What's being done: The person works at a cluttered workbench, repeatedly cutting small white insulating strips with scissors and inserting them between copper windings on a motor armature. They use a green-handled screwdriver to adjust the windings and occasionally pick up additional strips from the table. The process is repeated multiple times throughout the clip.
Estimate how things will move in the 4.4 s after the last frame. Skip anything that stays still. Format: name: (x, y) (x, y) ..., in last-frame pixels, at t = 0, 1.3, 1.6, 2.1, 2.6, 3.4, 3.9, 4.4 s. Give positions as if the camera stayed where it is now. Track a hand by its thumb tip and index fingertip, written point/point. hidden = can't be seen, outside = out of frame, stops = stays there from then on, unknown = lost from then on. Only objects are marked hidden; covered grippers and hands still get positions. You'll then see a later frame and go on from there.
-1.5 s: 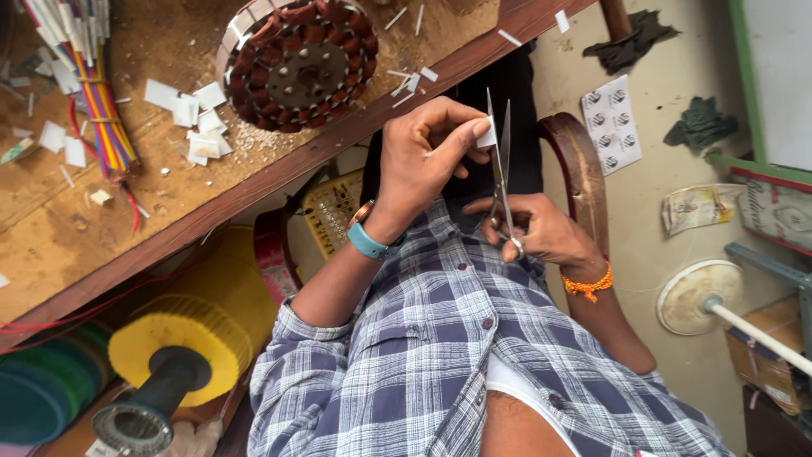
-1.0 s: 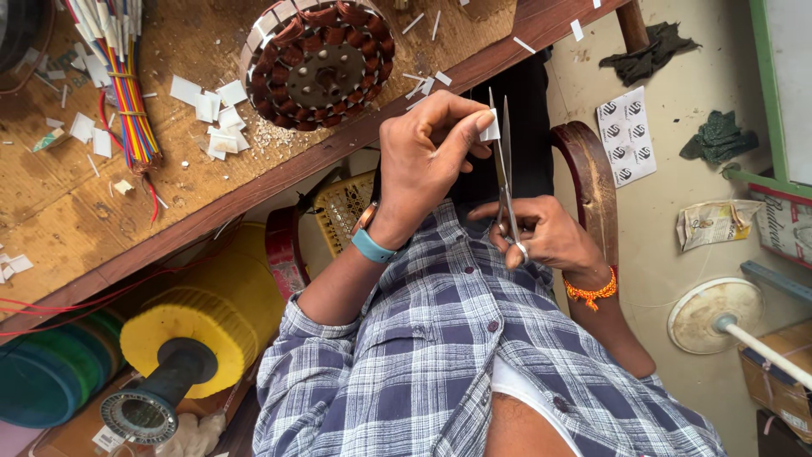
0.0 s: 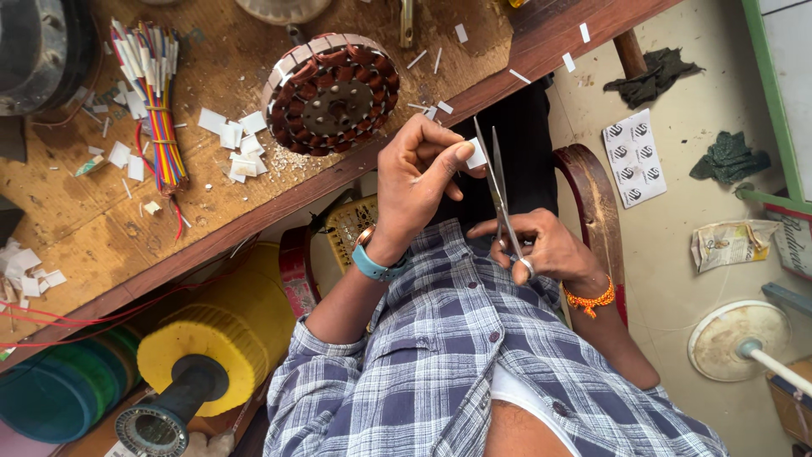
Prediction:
steel scissors: (500, 207) (495, 198) (495, 198) (521, 185) (581, 145) (578, 159) (542, 154) (511, 147)
small white insulating strip: (475, 154) (473, 150) (474, 153) (457, 147) (479, 192) (492, 185) (485, 176) (470, 156)
left hand: (465, 144)/(458, 145) (465, 139)/(455, 141) (468, 141)/(458, 143) (451, 132)/(442, 135) (478, 205)/(501, 169) (488, 189)/(485, 184) (483, 187)/(478, 172) (461, 155)/(464, 146)
right hand: (519, 283)/(477, 238) (526, 268)/(477, 240) (521, 271)/(481, 241) (520, 262)/(491, 237) (491, 186)/(499, 155) (497, 196)/(506, 176) (476, 182)/(492, 160) (481, 203)/(480, 159)

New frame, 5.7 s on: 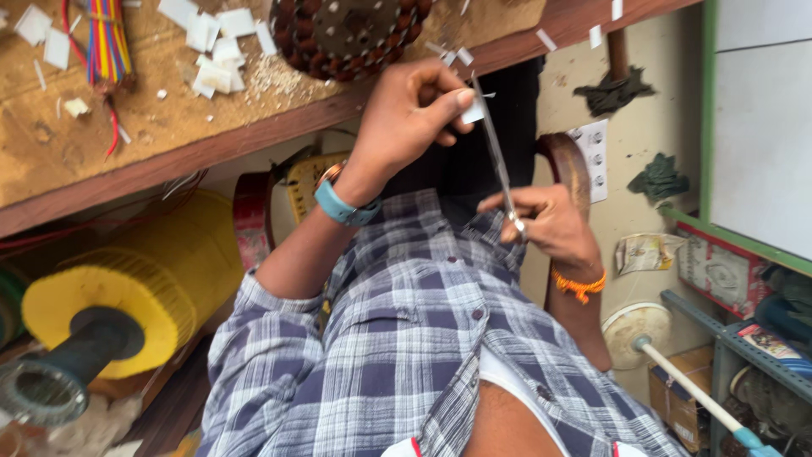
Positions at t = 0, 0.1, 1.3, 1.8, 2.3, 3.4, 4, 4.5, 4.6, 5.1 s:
steel scissors: (500, 168) (518, 161) (496, 166) (487, 171) outside outside stops
small white insulating strip: (472, 110) (466, 100) (481, 108) (468, 111) (461, 116) (459, 109) (460, 99) (454, 104) (455, 103) (474, 114)
left hand: (468, 90)/(466, 100) (462, 81)/(462, 88) (470, 100)/(475, 100) (465, 99)/(469, 99) (444, 121)/(454, 101) (450, 113)/(452, 110) (452, 100)/(458, 94) (441, 114)/(446, 98) (439, 112)/(444, 98) (469, 120)/(468, 111)
right hand: (502, 229)/(493, 207) (508, 221)/(504, 212) (472, 243)/(472, 208) (465, 240)/(471, 219) (620, 87)/(651, 44) (470, 110)/(469, 93) (461, 90)/(472, 84) (460, 90)/(472, 80) (461, 99)/(476, 82) (470, 116)/(486, 107)

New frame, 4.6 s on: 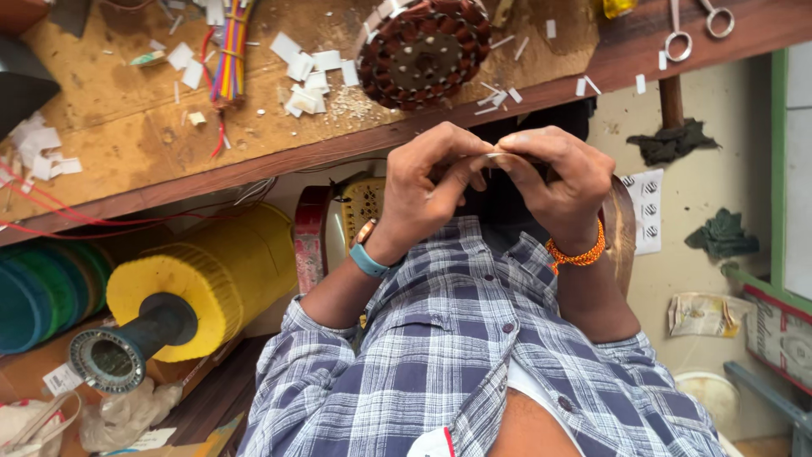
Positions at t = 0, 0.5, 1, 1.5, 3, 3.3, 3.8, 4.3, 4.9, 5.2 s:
small white insulating strip: (495, 155) (511, 166) (503, 153) (509, 137) (474, 139) (466, 129) (459, 114) (470, 110) (474, 160) (472, 148)
left hand: (480, 161)/(487, 150) (506, 170)/(506, 163) (498, 154)/(492, 148) (502, 157)/(497, 138) (469, 142)/(464, 135) (462, 137)/(455, 136) (456, 118)/(447, 118) (458, 125)/(456, 111) (472, 193)/(475, 158) (466, 169)/(455, 163)
right hand: (500, 152)/(515, 140) (507, 167)/(522, 161) (504, 151)/(513, 136) (514, 134)/(516, 131) (479, 154)/(490, 142) (478, 139)/(491, 125) (475, 108)/(463, 90) (479, 109)/(480, 89) (489, 142)/(491, 137) (481, 140)/(481, 138)

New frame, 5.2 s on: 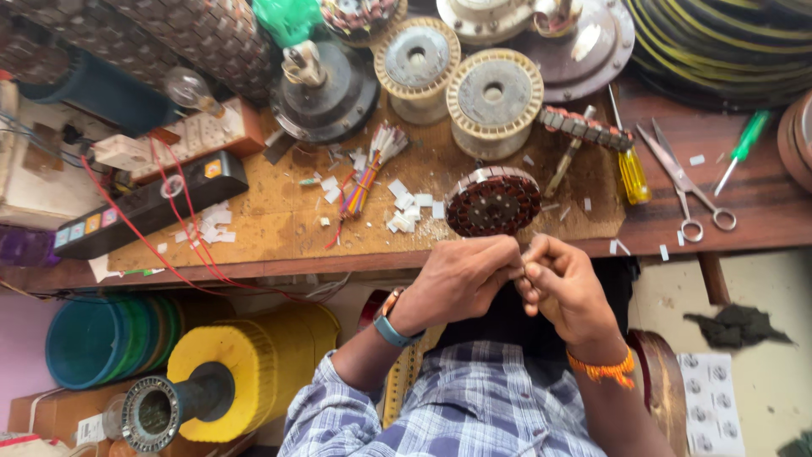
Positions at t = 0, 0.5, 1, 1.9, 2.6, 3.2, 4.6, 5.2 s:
copper-wound motor armature: (494, 203) (502, 202) (509, 243) (505, 240) (501, 245) (506, 234) (492, 262) (493, 263)
small white insulating strip: (523, 265) (558, 248) (535, 245) (508, 244) (505, 247) (511, 235) (493, 271) (493, 273)
left hand: (517, 275)/(509, 267) (503, 192)/(492, 158) (517, 255)/(507, 228) (513, 256)/(515, 220) (502, 255)/(508, 223) (511, 245)/(507, 217) (496, 274)/(478, 243) (495, 276)/(480, 248)
right hand: (530, 264)/(530, 264) (565, 250)/(572, 244) (538, 240)/(547, 239) (520, 248)/(518, 242) (510, 248)/(516, 243) (524, 243)/(517, 237) (495, 275)/(506, 246) (489, 275)/(504, 251)

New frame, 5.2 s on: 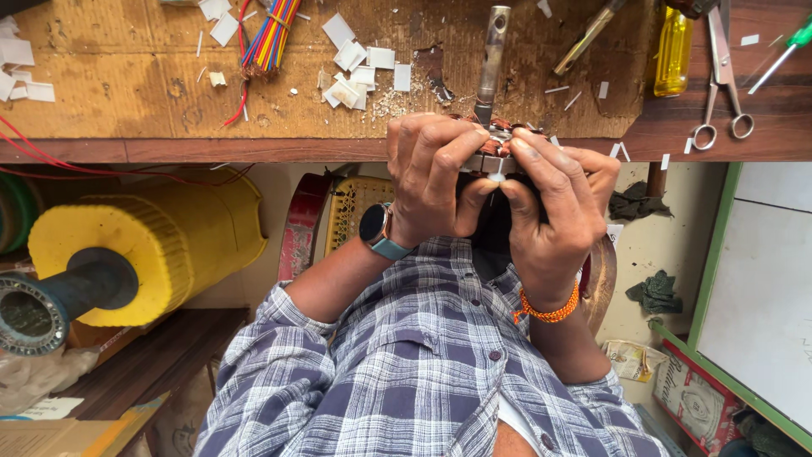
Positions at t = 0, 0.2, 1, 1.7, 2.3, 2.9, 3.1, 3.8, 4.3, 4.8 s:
copper-wound motor armature: (488, 152) (487, 149) (486, 150) (495, 151) (512, 137) (512, 116) (508, 116) (502, 110) (504, 112) (496, 103)
green-handled screwdriver: (789, 48) (789, 48) (789, 48) (789, 48) (738, 97) (683, 149) (664, 142) (654, 141) (637, 161) (701, 92)
left hand: (499, 180)/(481, 133) (502, 187)/(482, 138) (507, 189)/(485, 151) (521, 196)/(504, 149) (521, 163)/(521, 119) (529, 145)/(524, 95) (524, 142)/(515, 97) (523, 141)/(522, 83) (520, 140)/(526, 83) (503, 131)/(509, 74)
right hand: (491, 180)/(518, 141) (492, 184)/(516, 148) (500, 185)/(521, 156) (517, 181)/(534, 146) outside (686, 165)/(710, 119) (665, 150)/(696, 95) (635, 152)/(670, 110) (609, 177)/(641, 135) (658, 103)/(678, 87)

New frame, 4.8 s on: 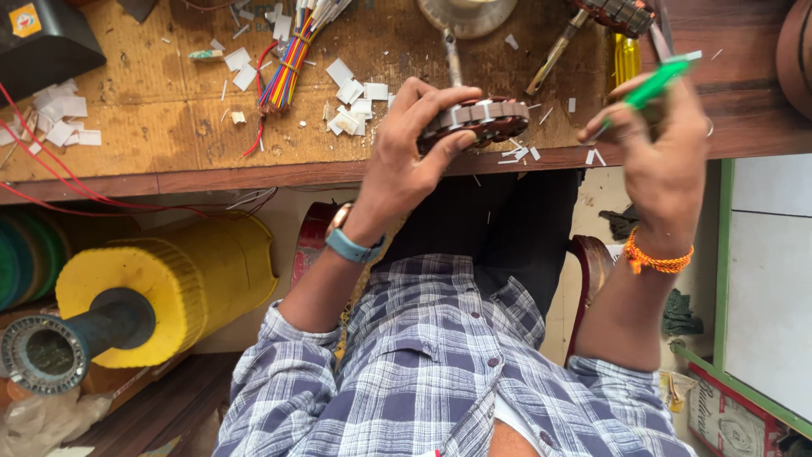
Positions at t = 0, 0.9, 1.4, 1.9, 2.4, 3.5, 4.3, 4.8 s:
steel scissors: (661, 44) (661, 44) (661, 44) (661, 44) (661, 44) (661, 44) (620, 226) (534, 244)
copper-wound motor armature: (472, 123) (530, 108) (535, 105) (464, 114) (471, 116) (548, 102) stops
green-handled screwdriver: (637, 96) (591, 88) (591, 88) (591, 88) (591, 88) (591, 88) hidden hidden
small white insulating strip: hidden hidden hidden hidden hidden (328, 188) (520, 205) (528, 201)
left hand: (476, 141)/(475, 93) (482, 130)/(491, 74) (498, 132)/(515, 83) (343, 72)/(334, 52) (313, 105)/(333, 88) (347, 182)/(341, 173) (513, 195)/(515, 192) (527, 189)/(523, 190)
right hand: (604, 109)/(622, 96) (499, 131)/(510, 95) (527, 117)/(524, 117) (526, 105)/(517, 70) (543, 110)/(522, 55) (686, 116)/(709, 94) (554, 263)/(545, 228) (515, 308)/(490, 263)

